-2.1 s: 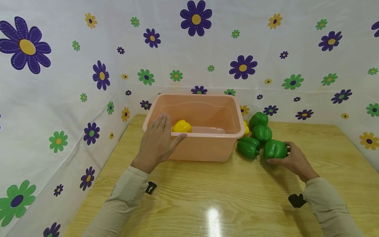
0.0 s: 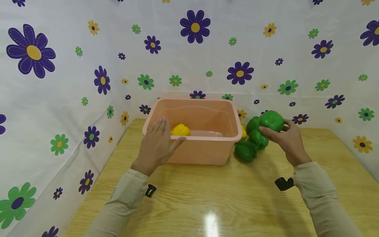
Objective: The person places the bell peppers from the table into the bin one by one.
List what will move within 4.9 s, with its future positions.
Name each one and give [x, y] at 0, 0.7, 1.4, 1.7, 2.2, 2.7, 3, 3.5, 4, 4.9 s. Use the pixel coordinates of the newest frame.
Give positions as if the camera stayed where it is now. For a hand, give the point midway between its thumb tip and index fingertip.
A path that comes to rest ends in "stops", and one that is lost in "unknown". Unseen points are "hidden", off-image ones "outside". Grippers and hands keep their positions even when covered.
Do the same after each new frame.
green bell pepper: [271, 122] [262, 110] [252, 106] [249, 106] [246, 106] [241, 107] [238, 108] [235, 109] [232, 109] [227, 112]
right hand: [260, 122] [250, 112] [243, 108] [240, 106] [237, 107] [232, 108] [230, 109] [227, 110] [223, 111] [218, 112]

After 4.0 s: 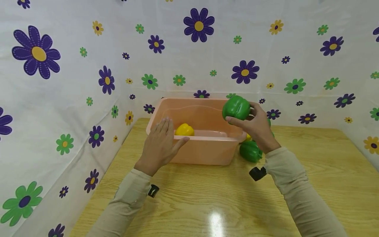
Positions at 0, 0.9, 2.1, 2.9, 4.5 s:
right hand: [227, 110] [223, 112] [239, 105] [249, 115] [245, 131]

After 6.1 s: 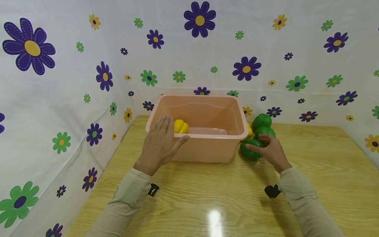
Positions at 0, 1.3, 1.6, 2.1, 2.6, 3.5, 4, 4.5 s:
right hand: [243, 138] [241, 143] [241, 144] [241, 145] [242, 146] [243, 148] [245, 149] [246, 150]

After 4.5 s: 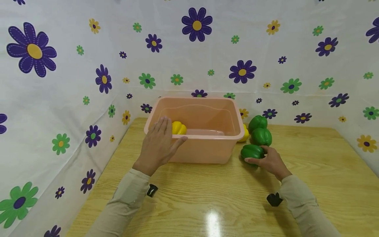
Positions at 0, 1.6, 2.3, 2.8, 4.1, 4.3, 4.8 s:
green bell pepper: [252, 154] [263, 127] [263, 118] [258, 114] [248, 107] [247, 108] [242, 108]
right hand: [243, 151] [254, 125] [255, 115] [250, 111] [239, 105] [238, 105] [234, 106]

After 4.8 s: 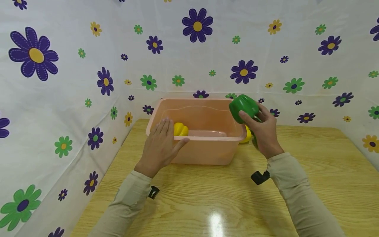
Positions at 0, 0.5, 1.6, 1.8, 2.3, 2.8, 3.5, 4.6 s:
green bell pepper: [244, 109] [241, 109] [193, 133] [193, 133] hidden hidden hidden hidden
right hand: [236, 107] [234, 107] [234, 105] [236, 106] [242, 105] [247, 103] [243, 110] [231, 125]

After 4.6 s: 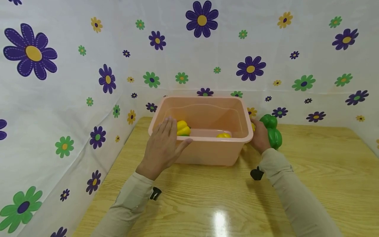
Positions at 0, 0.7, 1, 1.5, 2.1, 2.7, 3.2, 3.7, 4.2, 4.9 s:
yellow bell pepper: [253, 127] hidden hidden hidden hidden hidden [254, 136] [254, 134] [258, 128] [267, 121]
right hand: [236, 123] [236, 124] [235, 126] [234, 128] [234, 128] [234, 129] [238, 134] [241, 134] [247, 127] [258, 118]

